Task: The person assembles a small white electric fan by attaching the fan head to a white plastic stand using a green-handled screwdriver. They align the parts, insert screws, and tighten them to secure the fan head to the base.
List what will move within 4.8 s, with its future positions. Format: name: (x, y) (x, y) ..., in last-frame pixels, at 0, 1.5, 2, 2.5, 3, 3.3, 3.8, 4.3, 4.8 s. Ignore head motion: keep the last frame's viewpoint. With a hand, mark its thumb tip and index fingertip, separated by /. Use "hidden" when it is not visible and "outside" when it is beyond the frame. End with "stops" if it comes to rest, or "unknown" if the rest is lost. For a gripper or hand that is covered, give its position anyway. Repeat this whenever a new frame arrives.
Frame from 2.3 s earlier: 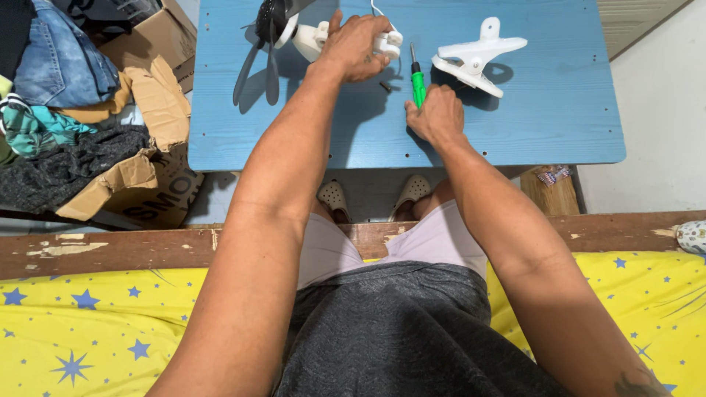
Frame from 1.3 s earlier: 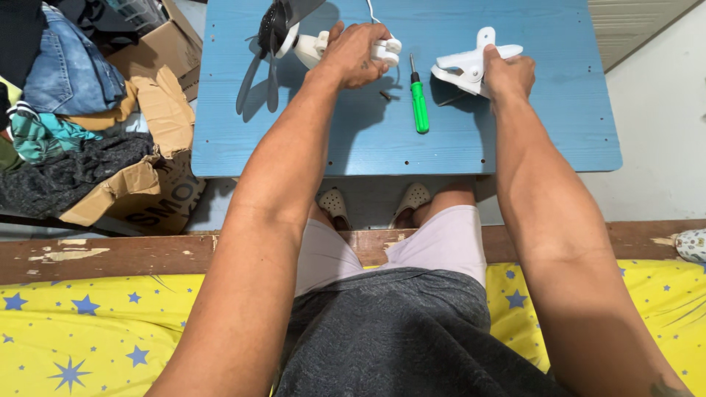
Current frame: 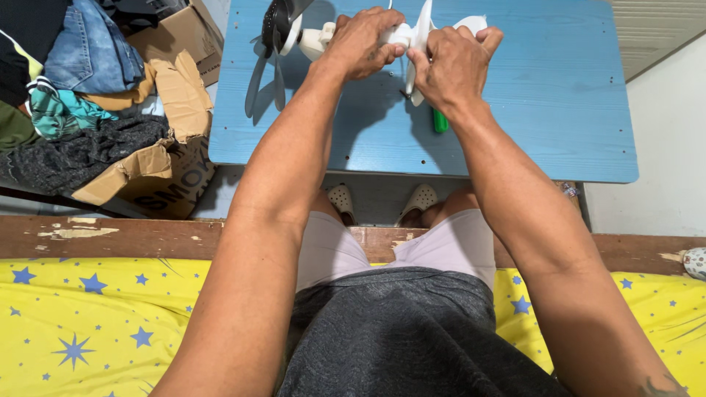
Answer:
white fan head with dark blades: (313, 42) (281, 41) (282, 49) (276, 54) (272, 57) (272, 59) (272, 59) (274, 61) (277, 63)
white plastic clip stand: (432, 46) (408, 36) (402, 52) (390, 58) (388, 57) (387, 59) (387, 54) (394, 48) (398, 50)
green-handled screwdriver: (439, 117) (435, 66) (439, 69) (443, 94) stops
small metal bolt: (404, 95) hidden hidden hidden hidden hidden (379, 75) (363, 55) (362, 57)
left hand: (399, 53)/(399, 24) (373, 28)/outside (373, 42)/(374, 21) (362, 42)/(364, 21) (361, 43)/(360, 21) (359, 47)/(357, 26) (359, 54)/(359, 27) (358, 57)/(360, 30) (358, 59)/(360, 32)
right hand: (411, 53)/(428, 60) (410, 97)/(408, 91) (418, 97)/(422, 88) (385, 128)/(392, 126) (401, 91)/(410, 100) (403, 122)/(407, 122) (382, 83)/(383, 78) (364, 61)/(365, 58) (362, 61)/(364, 58)

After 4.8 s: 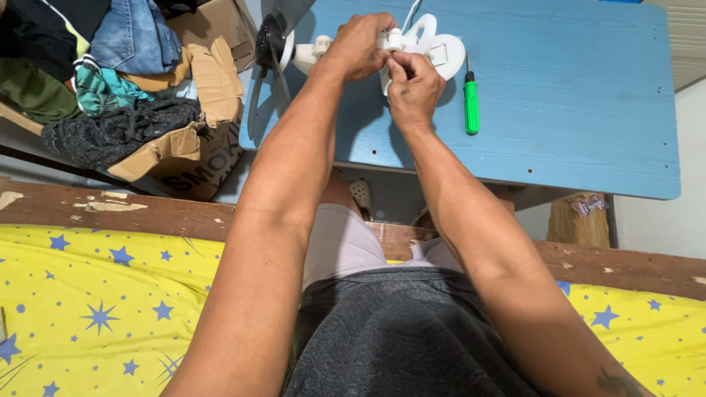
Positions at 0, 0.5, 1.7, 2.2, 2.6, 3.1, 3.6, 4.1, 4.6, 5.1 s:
white fan head with dark blades: (306, 57) (305, 58) (313, 54) (313, 57) (321, 48) (313, 36) (305, 44) (317, 46) (312, 61) (354, 74)
white plastic clip stand: (428, 49) (427, 50) (410, 68) (408, 72) (406, 75) (405, 75) (406, 68) (455, 26) outside (445, 2)
small metal bolt: (390, 55) (391, 57) (401, 65) (410, 72) (411, 76) (416, 77) (413, 74) hidden hidden hidden
left hand: (386, 57)/(391, 30) (389, 59)/(393, 33) (396, 60)/(404, 29) (396, 77)/(406, 44) (408, 63)/(422, 34) (390, 62)/(407, 41) (387, 62)/(405, 28) (406, 50)/(405, 19) (421, 7)/outside outside
right hand: (390, 59)/(393, 56) (390, 65)/(394, 63) (405, 72)/(405, 72) (414, 76)/(419, 67) (416, 78)/(421, 66) (425, 78)/(438, 62) (423, 66)/(423, 70) (436, 37)/(442, 44) outside outside

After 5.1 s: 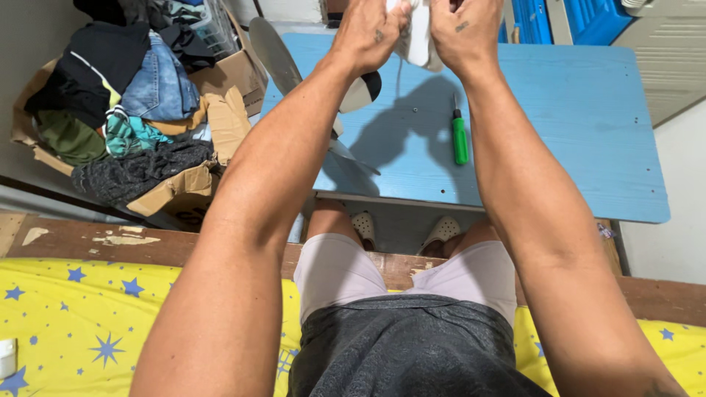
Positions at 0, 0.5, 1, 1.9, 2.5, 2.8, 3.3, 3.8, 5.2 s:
white fan head with dark blades: (347, 97) (361, 138) (404, 189) (400, 208) (399, 206) (396, 208) (397, 204) (398, 203) (393, 206)
white plastic clip stand: (425, 33) hidden hidden (393, 101) (389, 105) (383, 104) (384, 99) (394, 89) (396, 99)
left hand: (397, 13)/(398, 14) (402, 39)/(389, 52) (397, 93)/(401, 96) (396, 133)/(394, 134) (395, 128)/(392, 128) stops

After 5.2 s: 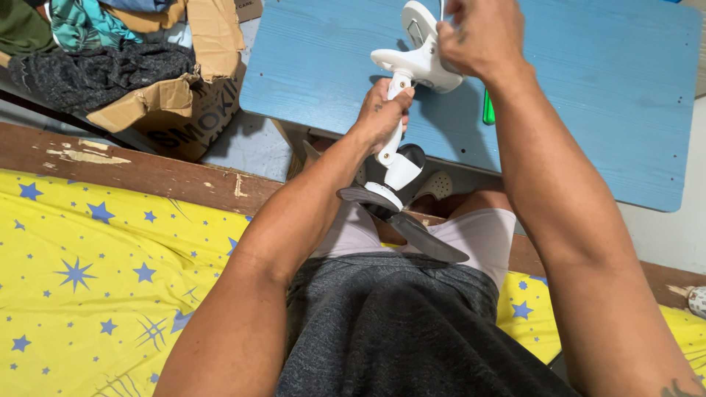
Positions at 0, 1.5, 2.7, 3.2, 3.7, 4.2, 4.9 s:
white fan head with dark blades: (399, 172) outside outside outside outside outside outside
white plastic clip stand: (421, 53) (480, 8) (452, 35) (446, 34) (434, 14) (434, 24) (433, 41)
left hand: (413, 91)/(407, 89) (434, 2)/outside (416, 21)/outside (403, 13)/(398, 31) outside/(385, 12) (386, 18)/(383, 31) (404, 45)/(398, 48)
right hand: (437, 33)/(443, 19) outside/(479, 8) (443, 56)/(438, 54) (437, 62)/(433, 64) (432, 67)/(433, 53) (436, 57)/(448, 47) (436, 35)/(433, 27)

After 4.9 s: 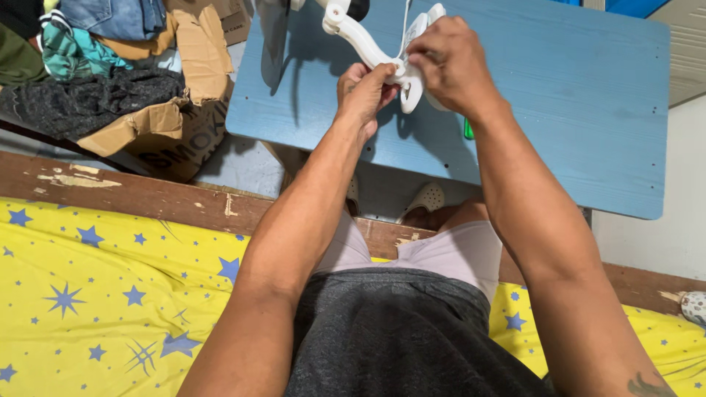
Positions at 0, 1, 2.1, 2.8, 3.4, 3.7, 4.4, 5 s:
white fan head with dark blades: (331, 13) (342, 15) (345, 20) (347, 12) (344, 14) (334, 17) (326, 30) (326, 32)
white plastic clip stand: (419, 61) (423, 64) (420, 64) (428, 81) (429, 68) (430, 65) (426, 51) (418, 41)
green-handled screwdriver: (468, 127) (468, 127) (468, 127) (468, 127) (468, 127) (468, 127) (480, 99) (508, 57)
left hand: (391, 65)/(386, 68) (398, 77)/(394, 78) (405, 60)/(403, 68) (409, 48)/(398, 40) (420, 61)/(433, 33) (418, 58)/(431, 31) (423, 37)/(421, 13) (406, 32)/(412, 10)
right hand: (421, 56)/(418, 49) (408, 79)/(408, 70) (405, 95)/(418, 61) (421, 55)/(435, 42) (429, 57)/(444, 37) (430, 53)/(443, 33) (466, 90)/(480, 81) (464, 75)/(471, 49)

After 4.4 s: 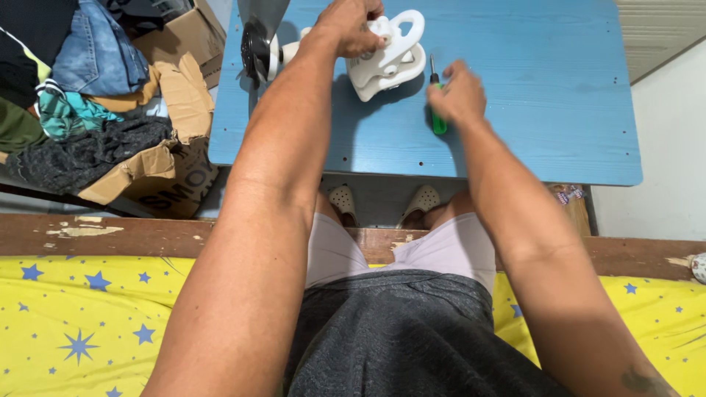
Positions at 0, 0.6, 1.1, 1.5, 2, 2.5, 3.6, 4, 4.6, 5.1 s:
white plastic clip stand: (388, 57) (379, 49) stops
green-handled screwdriver: (437, 99) (437, 61) (418, 71) (415, 69) (404, 71) (400, 74) (399, 77) (397, 67) stops
left hand: (383, 45)/(377, 23) (366, 42)/(368, 21) stops
right hand: (436, 88)/(448, 77) (427, 75)/(429, 49) (408, 88)/(410, 65) (408, 89)/(410, 66) (402, 83)/(406, 67) (401, 78)/(399, 81) (399, 80)/(398, 87) (403, 78)/(405, 83) (383, 88)/(393, 85) (388, 90)/(398, 85)

